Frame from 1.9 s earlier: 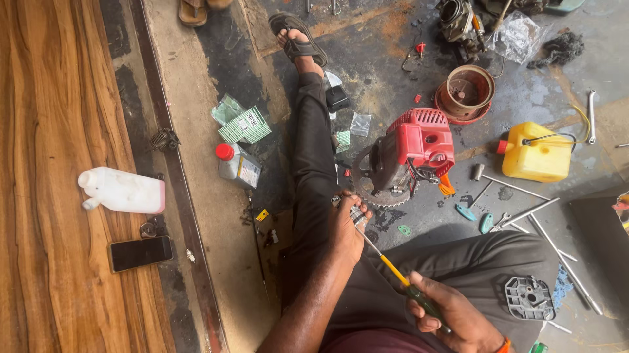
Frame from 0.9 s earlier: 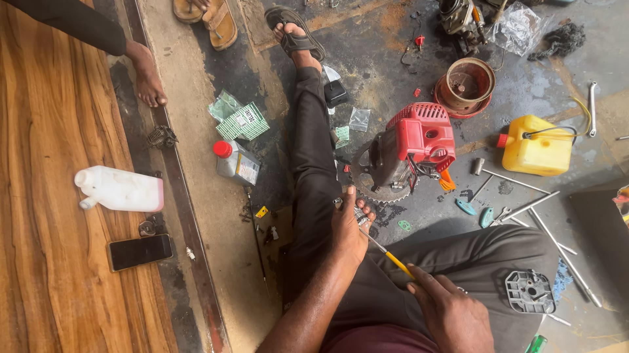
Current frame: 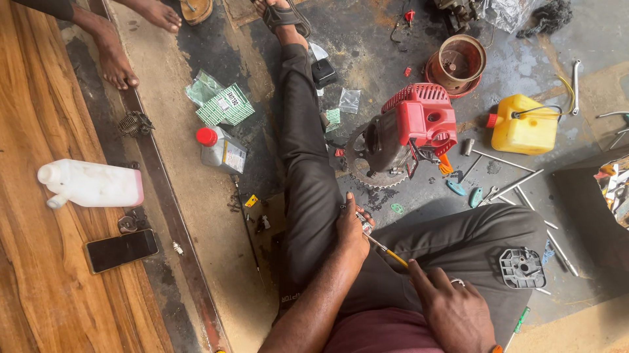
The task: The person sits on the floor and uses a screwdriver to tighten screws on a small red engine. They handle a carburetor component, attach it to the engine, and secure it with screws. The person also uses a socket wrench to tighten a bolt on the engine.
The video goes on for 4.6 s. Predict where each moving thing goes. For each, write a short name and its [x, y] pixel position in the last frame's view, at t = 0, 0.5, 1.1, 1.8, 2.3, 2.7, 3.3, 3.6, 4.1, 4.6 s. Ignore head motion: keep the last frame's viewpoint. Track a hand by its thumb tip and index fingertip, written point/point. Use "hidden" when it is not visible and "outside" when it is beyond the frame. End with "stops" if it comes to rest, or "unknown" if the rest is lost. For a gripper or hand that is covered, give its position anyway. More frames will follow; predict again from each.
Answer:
screwdriver with yellow shaft and green handle: [401, 261] [394, 269] [388, 256] [389, 265] [414, 267] [410, 265] [405, 254] [409, 265] [410, 265] [401, 258]
small metal carburetor: [365, 225] [363, 222] [360, 219] [363, 222] [362, 221] [359, 219] [361, 219] [361, 221] [360, 218] [355, 211]
left hand: [348, 195]/[356, 209] [350, 194]/[356, 208] [347, 193]/[356, 208] [350, 199]/[358, 210] [352, 195]/[355, 204] [349, 193]/[354, 203] [349, 193]/[355, 203] [349, 192]/[354, 202] [348, 190]/[354, 202] [347, 183]/[352, 193]
right hand: [423, 287]/[411, 257] [403, 282]/[406, 264] [414, 287]/[393, 253] [400, 286]/[404, 272] [420, 286]/[423, 263] [417, 282]/[418, 261] [423, 281]/[416, 254] [418, 274]/[414, 279] [419, 279]/[419, 273] [421, 257]/[410, 270]

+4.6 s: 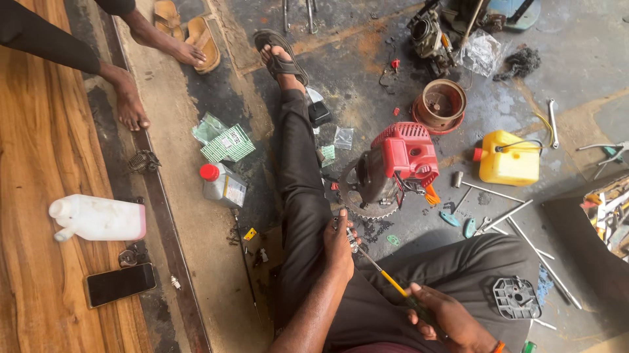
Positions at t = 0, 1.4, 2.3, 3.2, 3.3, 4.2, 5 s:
screwdriver with yellow shaft and green handle: [398, 287] [392, 280] [393, 270] [399, 279] [399, 279] [396, 288] [441, 241]
small metal carburetor: [351, 239] [344, 233] [340, 229] [357, 246] [355, 244] [358, 248] [359, 236]
left hand: [343, 212]/[348, 222] [339, 207]/[340, 209] [335, 206]/[338, 214] [351, 220]/[353, 233] [347, 220]/[349, 230] [351, 226]/[353, 234] [354, 219]/[360, 223]
right hand: [417, 286]/[407, 300] [406, 277]/[397, 293] [407, 280]/[402, 281] [411, 306]/[410, 281] [409, 300]/[408, 280] [407, 307]/[410, 287] [435, 249]/[431, 260]

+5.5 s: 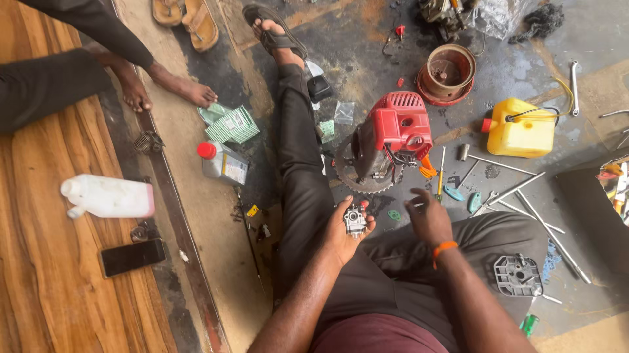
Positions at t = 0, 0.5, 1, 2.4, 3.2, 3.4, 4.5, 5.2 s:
small metal carburetor: [355, 221] [383, 238] [411, 245] [413, 257] [408, 247] [406, 247] [401, 257] [388, 259]
black plastic air filter base: [517, 276] [517, 276] [517, 276] [501, 267] [473, 260] [447, 253] [409, 265] [393, 255]
left hand: [348, 198]/[361, 203] [374, 210]/[393, 217] [340, 230]/[291, 211] [403, 252]/[418, 237] [404, 249]/[406, 235] [406, 251]/[408, 236] [396, 254]/[405, 247] [389, 253]/[393, 250]
right hand: [406, 203]/[413, 192] [388, 245]/[380, 239] [417, 249]/[410, 246] [509, 296]/[510, 268] [487, 263]/[474, 240] [463, 252]/[446, 235] [414, 274]/[415, 256] [430, 210]/[430, 207]

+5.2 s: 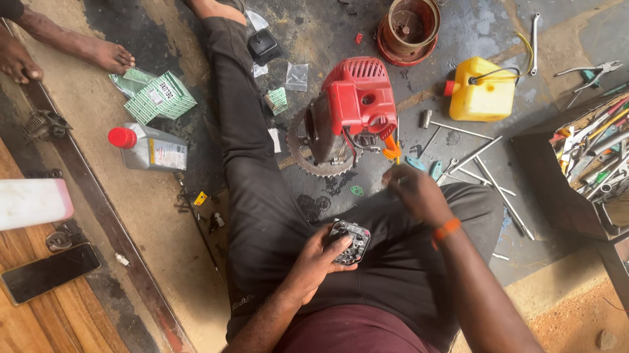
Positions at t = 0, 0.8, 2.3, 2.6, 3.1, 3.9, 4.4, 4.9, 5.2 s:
small metal carburetor: [346, 242] [334, 229] [357, 231] [356, 229] [356, 227] [363, 229] [375, 254] [372, 264] [413, 240]
black plastic air filter base: [350, 243] [335, 229] [360, 230] [359, 229] [359, 227] [363, 231] [376, 269] [372, 274] [406, 250]
left hand: [347, 238]/[351, 231] [332, 223]/[339, 217] [358, 231]/[360, 215] [358, 229]/[359, 215] [358, 229]/[357, 208] [357, 234]/[360, 215] [364, 269]/[362, 227] [369, 283]/[366, 240] [346, 222]/[340, 201]
right hand: [389, 182]/[389, 178] [396, 147]/[403, 147] [393, 250]/[405, 242] [382, 246]/[390, 240] [376, 248]/[374, 232] [380, 240]/[374, 221] [391, 276]/[391, 239] [381, 289]/[373, 252] [416, 266]/[413, 236]

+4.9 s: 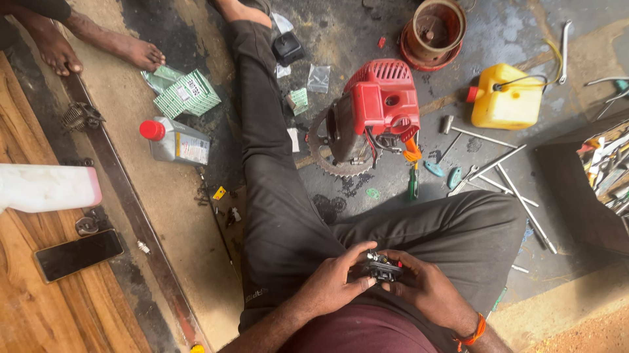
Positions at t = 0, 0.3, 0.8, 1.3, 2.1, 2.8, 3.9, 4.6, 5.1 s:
small metal carburetor: [379, 262] [421, 243] [481, 267] [496, 267] [508, 265] [502, 270] [490, 272] [489, 282] [430, 257]
black plastic air filter base: [378, 272] [413, 252] [476, 275] [490, 272] [506, 266] [502, 272] [496, 270] [494, 282] [447, 254]
small green gasket: [374, 193] [374, 193] [382, 199] [389, 205] [427, 228] [414, 231] [398, 233] [401, 241] [396, 239]
left hand: [376, 280]/[375, 239] [356, 222]/[351, 201] [373, 191]/[376, 187] [391, 198]/[391, 199] [422, 218]/[424, 222] [272, 211]/[234, 202] [389, 232]/[402, 230] [395, 238]/[399, 240] [395, 242]/[399, 226]
right hand: [387, 288]/[381, 252] [423, 268]/[422, 239] [484, 288]/[483, 266] [502, 280]/[496, 266] [503, 261]/[526, 246] [422, 242]/[416, 234] [495, 271]/[504, 248] [489, 293]/[490, 262] [461, 245]/[429, 234]

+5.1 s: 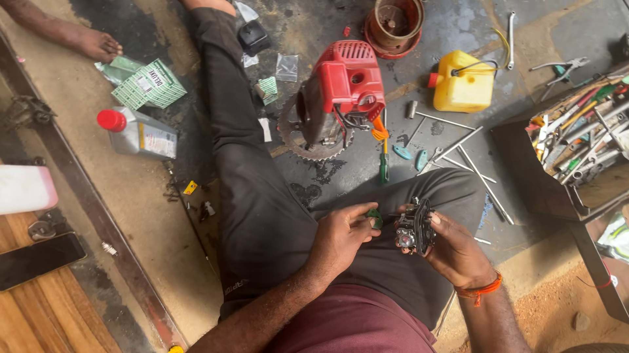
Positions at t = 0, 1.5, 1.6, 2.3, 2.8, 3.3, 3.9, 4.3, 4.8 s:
small metal carburetor: [407, 232] [386, 225] [383, 223] [373, 211] [372, 209] [383, 221] [397, 199] [377, 165] [362, 151]
black plastic air filter base: [423, 227] [387, 230] [383, 228] [374, 220] [372, 221] [385, 237] [398, 212] [378, 176] [360, 162]
left hand: [373, 221]/[375, 205] [383, 229]/[381, 210] [377, 229]/[372, 210] [362, 229]/[363, 201] [360, 229]/[360, 203] [366, 242]/[368, 207] [351, 185]/[341, 166] [336, 146]/[328, 145] [315, 150]/[315, 136]
right hand: [435, 219]/[405, 211] [388, 231]/[383, 206] [386, 235]/[380, 206] [381, 238]/[378, 203] [380, 236]/[381, 199] [383, 253]/[388, 207] [397, 225]/[400, 190] [384, 187]/[381, 157] [373, 173]/[370, 145]

